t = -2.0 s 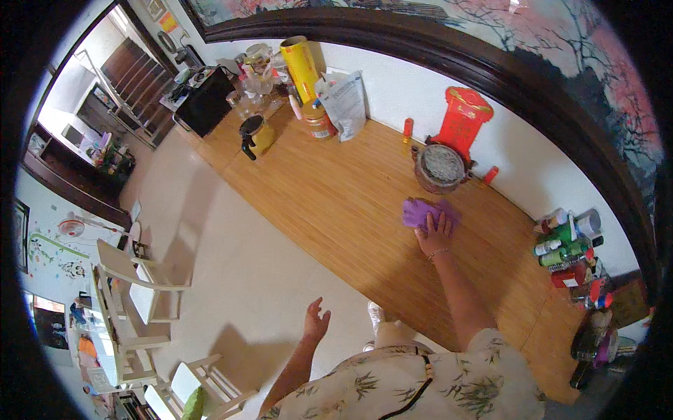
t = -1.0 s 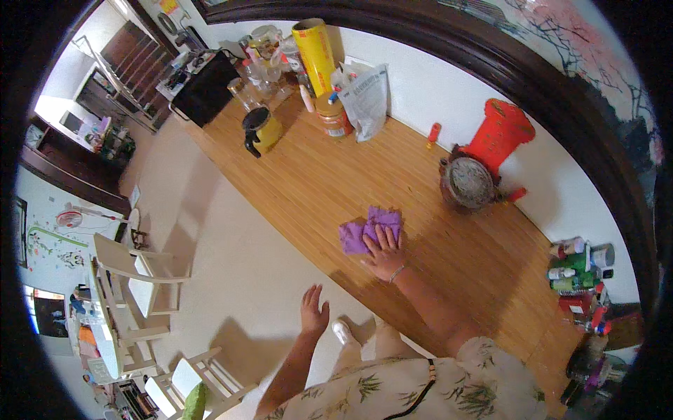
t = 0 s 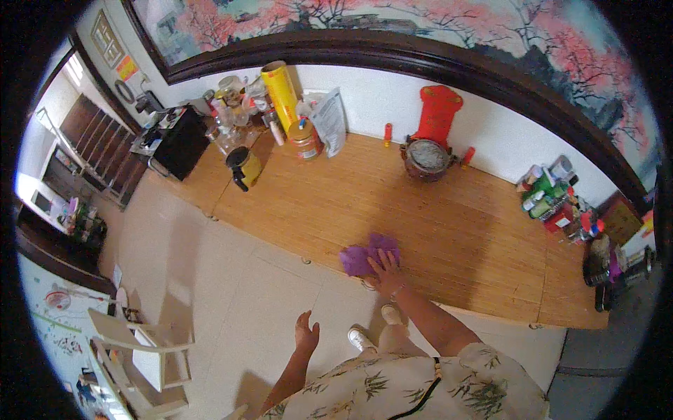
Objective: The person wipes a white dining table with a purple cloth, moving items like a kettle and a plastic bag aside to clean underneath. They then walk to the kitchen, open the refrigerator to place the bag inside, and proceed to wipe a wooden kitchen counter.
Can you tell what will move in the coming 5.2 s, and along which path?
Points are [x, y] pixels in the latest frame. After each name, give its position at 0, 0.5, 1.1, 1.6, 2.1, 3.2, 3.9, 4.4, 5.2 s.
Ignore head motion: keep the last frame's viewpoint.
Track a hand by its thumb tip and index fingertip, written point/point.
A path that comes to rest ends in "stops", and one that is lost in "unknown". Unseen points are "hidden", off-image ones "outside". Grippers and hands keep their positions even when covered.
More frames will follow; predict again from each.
purple cloth: [369, 255] [454, 236] [367, 164] [345, 182] [333, 207] [296, 229] [310, 217] [279, 168] [279, 225]
left hand: [317, 325]/[310, 311] [308, 306]/[301, 293] [316, 270]/[309, 254] [298, 276]/[292, 262] [355, 223]/[348, 208] [322, 251]/[308, 231] [338, 226]/[321, 213] [299, 177]/[286, 166] [300, 248]/[289, 229]
right hand: [367, 279]/[371, 257] [435, 243]/[450, 233] [360, 181]/[363, 165] [341, 206]/[341, 193] [398, 227]/[400, 210] [391, 249]/[392, 239] [419, 265]/[422, 257] [379, 237]/[383, 233] [356, 248]/[359, 242]

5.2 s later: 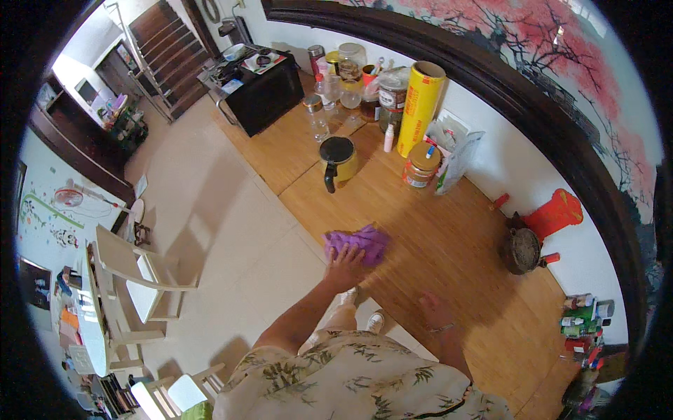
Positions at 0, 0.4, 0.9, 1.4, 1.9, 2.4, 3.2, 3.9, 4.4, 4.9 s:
purple cloth: [356, 245] [312, 205] [300, 185] [299, 170] [298, 171] [298, 171] [298, 171] [313, 185] [313, 186] [308, 128]
yellow teapot with black lid and handle: [339, 160] [339, 160] [339, 160] [339, 160] [339, 160] [359, 153] [359, 134] stops
left hand: [367, 277]/[363, 251] [328, 226]/[318, 206] [298, 228]/[296, 207] [265, 240]/[257, 221] [284, 225]/[278, 207] [277, 231]/[270, 215] [260, 247]/[252, 232] [247, 234]/[241, 219] [249, 231]/[245, 217] [245, 219]/[240, 207]
right hand: [422, 301]/[425, 294] [411, 284]/[412, 279] [318, 215]/[319, 202] [293, 191]/[299, 175] [340, 192]/[345, 194] [364, 174]/[371, 175] [292, 193]/[294, 179] [290, 203]/[305, 187] [297, 209]/[306, 192] [292, 141]/[302, 129]

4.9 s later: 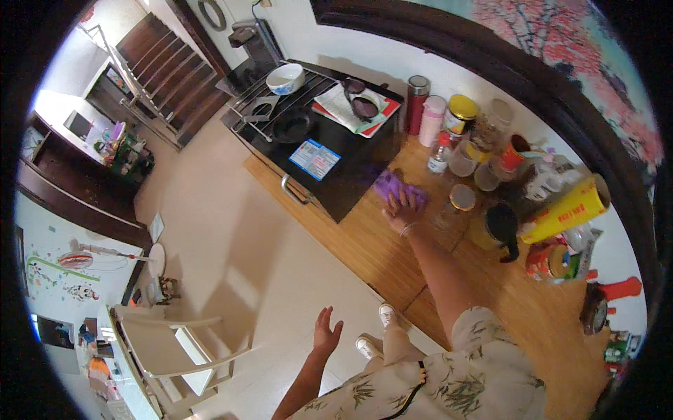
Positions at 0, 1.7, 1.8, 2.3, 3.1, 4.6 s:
purple cloth: [400, 191] [405, 287] [392, 281] [377, 241] [308, 205] [353, 233]
left hand: [341, 323]/[330, 308] [352, 341]/[341, 326] [362, 327]/[350, 310] [372, 296]/[364, 279] [323, 221]/[316, 203] [345, 231]/[334, 216]
right hand: [383, 213]/[392, 192] [404, 304]/[395, 292] [394, 286]/[387, 272] [413, 239]/[415, 232] [396, 267]/[394, 257] [372, 236]/[374, 224]

